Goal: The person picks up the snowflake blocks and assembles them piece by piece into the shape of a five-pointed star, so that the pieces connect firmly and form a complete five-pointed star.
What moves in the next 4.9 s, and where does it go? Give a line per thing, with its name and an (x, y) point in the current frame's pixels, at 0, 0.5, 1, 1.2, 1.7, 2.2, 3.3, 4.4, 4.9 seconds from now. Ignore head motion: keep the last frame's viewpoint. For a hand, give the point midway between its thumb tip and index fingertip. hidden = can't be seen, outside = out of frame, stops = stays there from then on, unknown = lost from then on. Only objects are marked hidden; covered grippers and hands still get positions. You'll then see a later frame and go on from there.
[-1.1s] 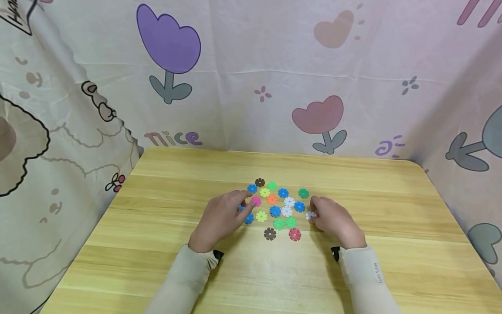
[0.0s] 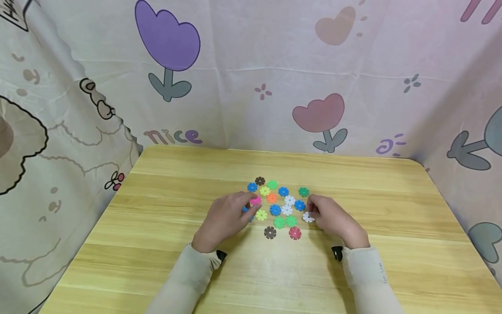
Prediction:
white snowflake block: (308, 217) (286, 217) (284, 216) (278, 213) (272, 210) stops
red snowflake block: (295, 233) (295, 233) (295, 233) (295, 233) (293, 233) (292, 233) (283, 204) (283, 206) (280, 208)
left hand: (254, 206) (280, 225) (277, 225) (271, 221) (266, 216) (267, 217) (271, 210) stops
right hand: (305, 215) (288, 220) (286, 220) (293, 224) (291, 236) (289, 235) (281, 210) (281, 213) (277, 213)

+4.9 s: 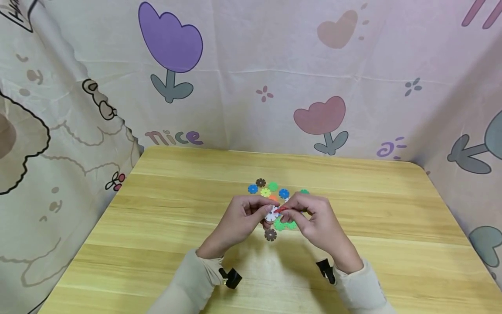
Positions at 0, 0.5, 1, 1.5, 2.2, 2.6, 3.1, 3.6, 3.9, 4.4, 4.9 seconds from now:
white snowflake block: (271, 214) (264, 202) (266, 203) (264, 202) (266, 203) (265, 203) (269, 208) (267, 205) (266, 205) (267, 205) (326, 179)
red snowflake block: (282, 209) (274, 196) (274, 199) (271, 196) (270, 191) (271, 192) (275, 197) (273, 195) (276, 198) (277, 207) (332, 183)
blue snowflake block: (299, 207) (299, 207) (299, 206) (298, 207) (286, 195) (276, 199) (278, 205) (276, 203) (277, 207) (275, 213) (329, 185)
left hand: (271, 208) (262, 197) (263, 199) (262, 200) (261, 199) (260, 198) (265, 204) (263, 202) (265, 203) (262, 199) (257, 200)
right hand: (278, 215) (304, 206) (295, 208) (295, 211) (281, 202) (276, 206) (278, 209) (275, 210) (285, 207) (284, 214) (335, 188)

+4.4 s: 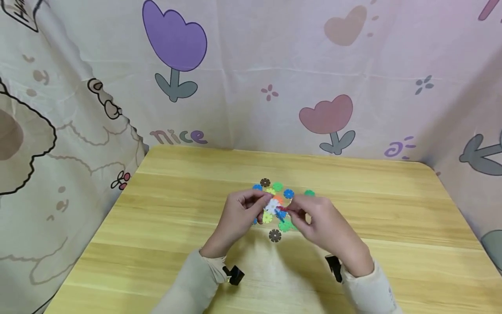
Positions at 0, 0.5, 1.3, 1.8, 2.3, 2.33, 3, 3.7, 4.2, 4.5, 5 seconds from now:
white snowflake block: (272, 207) (332, 180) (334, 183) (331, 184) stops
red snowflake block: (282, 209) (339, 184) (339, 189) stops
blue snowflake block: (280, 215) (335, 186) (334, 188) stops
blue snowflake block: (279, 213) (279, 213) (279, 213) (279, 213) (279, 213) (279, 213) (277, 213) (275, 210) (271, 208) stops
left hand: (267, 200) (262, 201) (260, 201) (258, 200) (260, 201) (260, 201) (259, 202) (263, 203) (268, 211) (265, 208) (265, 207)
right hand: (289, 215) (341, 189) (343, 195) (342, 193) (302, 207) (300, 209) (275, 215) (274, 216) (272, 217) (291, 209) (292, 227)

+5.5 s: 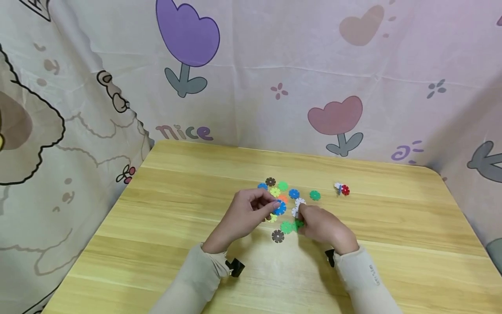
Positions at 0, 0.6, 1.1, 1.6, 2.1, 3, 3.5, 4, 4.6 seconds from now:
blue snowflake block: (280, 208) (280, 207) (281, 208) (282, 208) (284, 209) (284, 208) (284, 209) (288, 208) (272, 194)
light green snowflake block: (299, 224) (299, 228) (300, 205) (295, 204) (295, 204) (293, 204) (290, 204) (296, 202) (275, 184)
left hand: (274, 207) (275, 207) (275, 207) (276, 206) (277, 209) (278, 209) (278, 208) (279, 207) (267, 193)
right hand: (295, 229) (296, 230) (295, 213) (292, 210) (291, 209) (290, 208) (286, 210) unknown

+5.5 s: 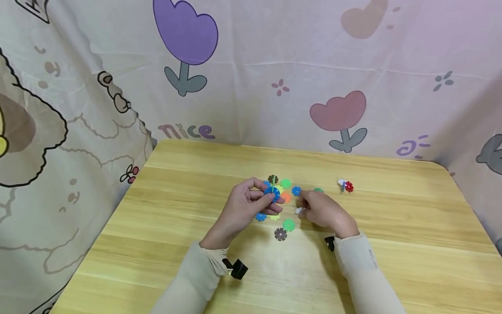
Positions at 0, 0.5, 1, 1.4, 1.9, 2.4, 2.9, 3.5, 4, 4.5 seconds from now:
blue snowflake block: (272, 194) (274, 197) (276, 197) (278, 195) (278, 196) (278, 198) (288, 210) (292, 217) (299, 207) (366, 184)
light green snowflake block: (273, 182) (280, 186) (283, 186) (286, 186) (285, 187) (284, 187) (298, 206) (302, 213) (310, 209) (376, 189)
white snowflake block: (300, 196) (298, 193) (290, 195) (290, 194) (287, 195) (288, 198) (296, 216) (297, 226) (307, 216) (367, 189)
left hand: (268, 195) (270, 194) (271, 193) (273, 191) (274, 191) (274, 194) (285, 206) (291, 211) (287, 204) (283, 208)
right hand: (297, 212) (293, 200) (287, 201) (286, 200) (285, 199) (285, 204) (294, 209) (295, 223) (312, 214) (374, 190)

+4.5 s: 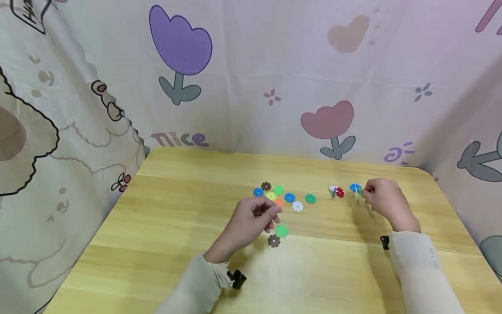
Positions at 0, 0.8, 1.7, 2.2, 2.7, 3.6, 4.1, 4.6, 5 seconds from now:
white snowflake block: (297, 206) (297, 206) (296, 205) (297, 205) (297, 207) (278, 204) (270, 206) (268, 204) (266, 205)
left hand: (276, 212) (270, 212) (266, 208) (267, 207) (267, 207) (270, 210) (266, 206) stops
right hand: (363, 194) (356, 196) (293, 207) (293, 208) (293, 208) (277, 207) (275, 204) (274, 205) (276, 212)

